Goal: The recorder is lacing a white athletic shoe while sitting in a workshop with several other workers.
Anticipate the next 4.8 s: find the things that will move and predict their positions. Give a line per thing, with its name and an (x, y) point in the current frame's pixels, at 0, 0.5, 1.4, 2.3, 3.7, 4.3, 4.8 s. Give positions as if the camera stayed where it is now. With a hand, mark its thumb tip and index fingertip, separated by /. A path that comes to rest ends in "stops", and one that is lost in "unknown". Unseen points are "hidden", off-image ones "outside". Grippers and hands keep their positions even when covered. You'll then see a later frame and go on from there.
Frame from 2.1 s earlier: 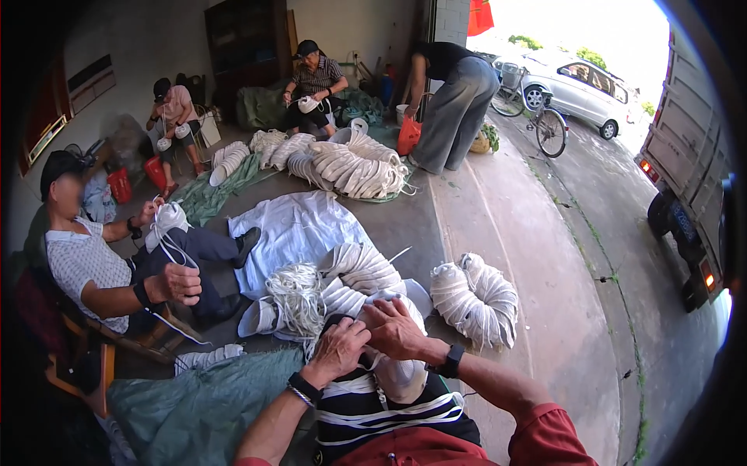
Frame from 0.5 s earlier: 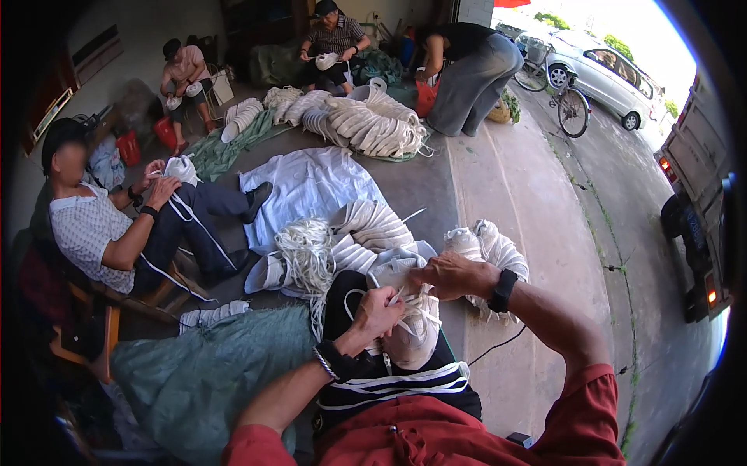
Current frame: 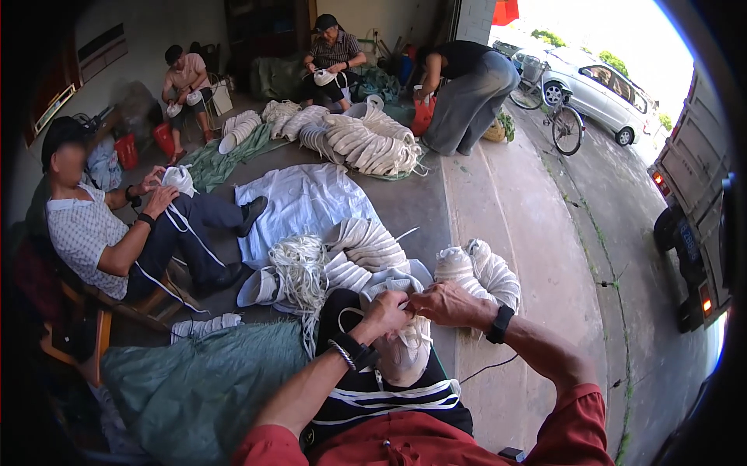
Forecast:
white shoelace: (405, 317) (384, 326) (389, 320) (391, 322) (359, 325) (390, 319) (396, 320)
left hand: (415, 310)/(410, 312) (363, 324)/(359, 324) (385, 310)/(379, 305) (389, 311)/(381, 311) (384, 339)/(382, 341) (381, 309)/(378, 309) (388, 311)/(386, 309)
right hand: (417, 312)/(418, 304) (394, 309)/(389, 303) (410, 308)/(401, 300) (403, 306)/(399, 297) (353, 300)/(348, 289) (402, 309)/(395, 298) (403, 310)/(396, 302)

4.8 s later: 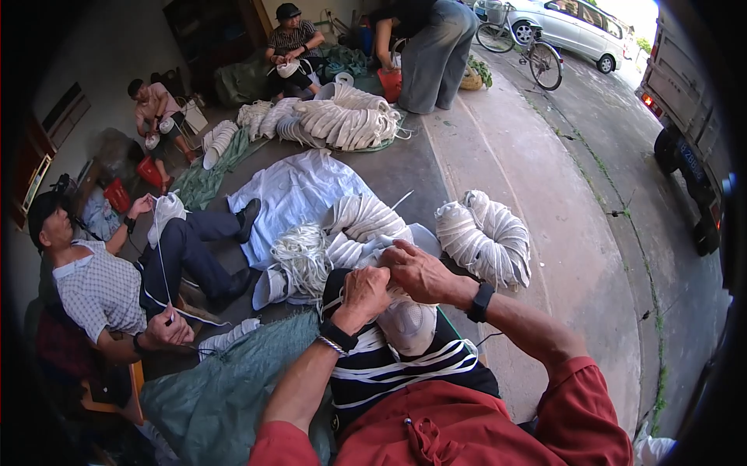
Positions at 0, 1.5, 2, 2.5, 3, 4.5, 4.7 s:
left hand: (385, 285)/(382, 283) (369, 278)/(370, 278) (364, 285)/(373, 286) (365, 285)/(373, 286) (379, 292)/(376, 288) stops
right hand: (400, 280)/(391, 274) (401, 280)/(402, 276) (406, 277)/(407, 274) (402, 272)/(404, 269) (472, 193)/(473, 198) (402, 285)/(403, 281) (402, 282)/(403, 281)

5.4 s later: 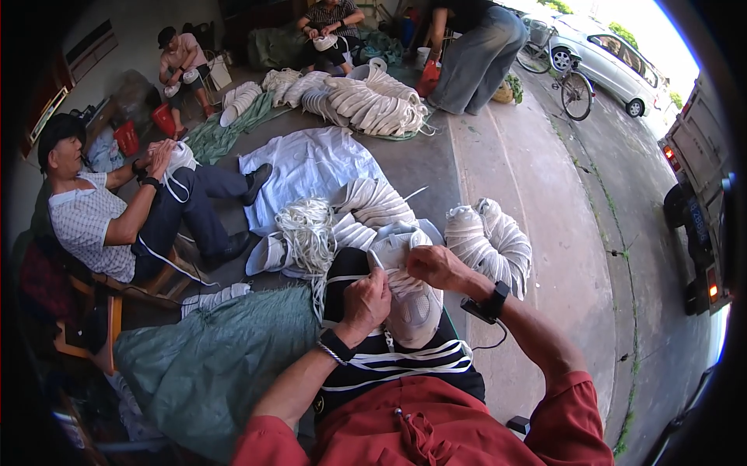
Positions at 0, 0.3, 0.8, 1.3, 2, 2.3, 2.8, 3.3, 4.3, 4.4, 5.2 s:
white shoelace: (399, 280) (402, 280) (411, 270) (408, 275) (405, 275) (402, 271) (399, 275) (397, 277) (406, 273) stops
left hand: (385, 285)/(382, 282) (400, 278)/(397, 278) (408, 273)/(403, 276) (403, 271)/(402, 271) (401, 273)/(399, 276) (381, 270)/(380, 264) (366, 276)/(364, 275) (378, 277)/(379, 263) (393, 275)/(389, 269) (392, 274)/(387, 268) (342, 280)/(340, 284)
right hand: (412, 269)/(413, 267) (412, 269)/(410, 267) (425, 271)/(423, 266) (419, 277)/(416, 269) (417, 279)/(415, 271) (423, 269)/(420, 266) (421, 272)/(418, 265) (415, 268)/(411, 261) (423, 266)/(428, 258) (425, 266)/(430, 259) (456, 254)/(464, 253)

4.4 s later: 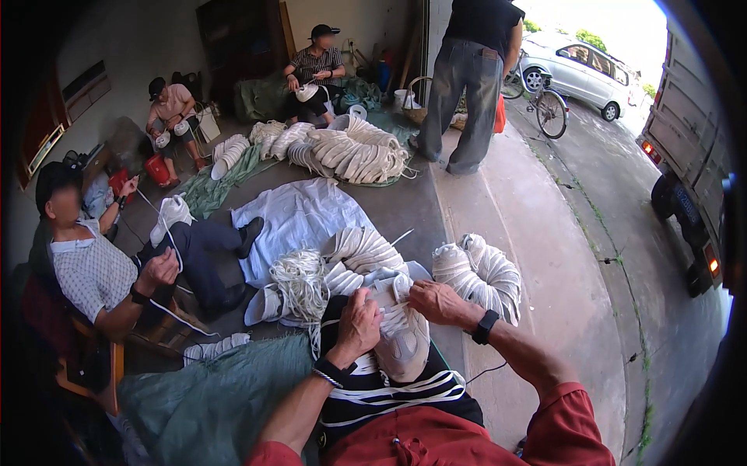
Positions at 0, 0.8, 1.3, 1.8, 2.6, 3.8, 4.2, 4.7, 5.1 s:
white shoelace: (394, 313) (395, 309) (401, 307) (401, 311) (386, 318) (380, 325) (373, 322) (372, 313) (372, 313)
left hand: (381, 316)/(376, 311) (335, 325)/(334, 329) (329, 325)/(330, 329) (298, 314)/(306, 317) (228, 376)/(231, 376) (371, 320)/(364, 322) (361, 323)/(357, 325) (362, 321)/(361, 305) (366, 322)/(363, 311)
right hand: (411, 306)/(415, 299) (440, 291)/(449, 289) (479, 271)/(471, 263) (575, 268)/(575, 263) (409, 296)/(408, 295) (372, 315)/(368, 306) stops

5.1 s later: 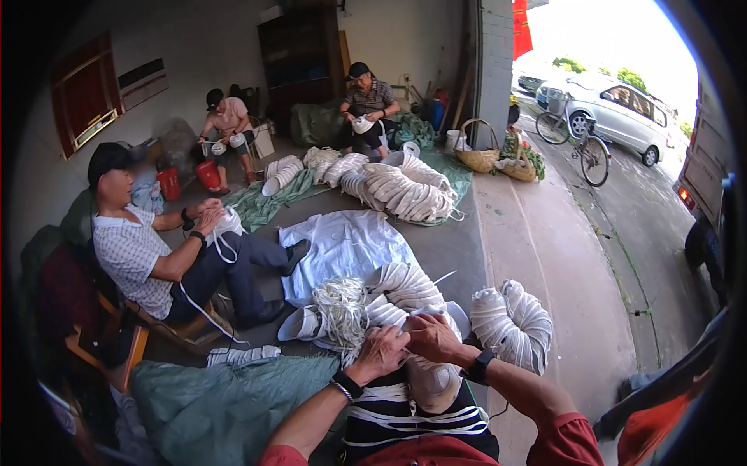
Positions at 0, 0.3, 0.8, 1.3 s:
white shoelace: (411, 345) (424, 347) (438, 342) (439, 345)
left hand: (404, 353)/(403, 342) (407, 352)/(407, 341) (435, 333)/(433, 332) (445, 339)/(445, 338)
right hand: (410, 346)/(408, 341) (429, 331)/(426, 324) (450, 333)/(449, 326) (442, 335)/(436, 324)

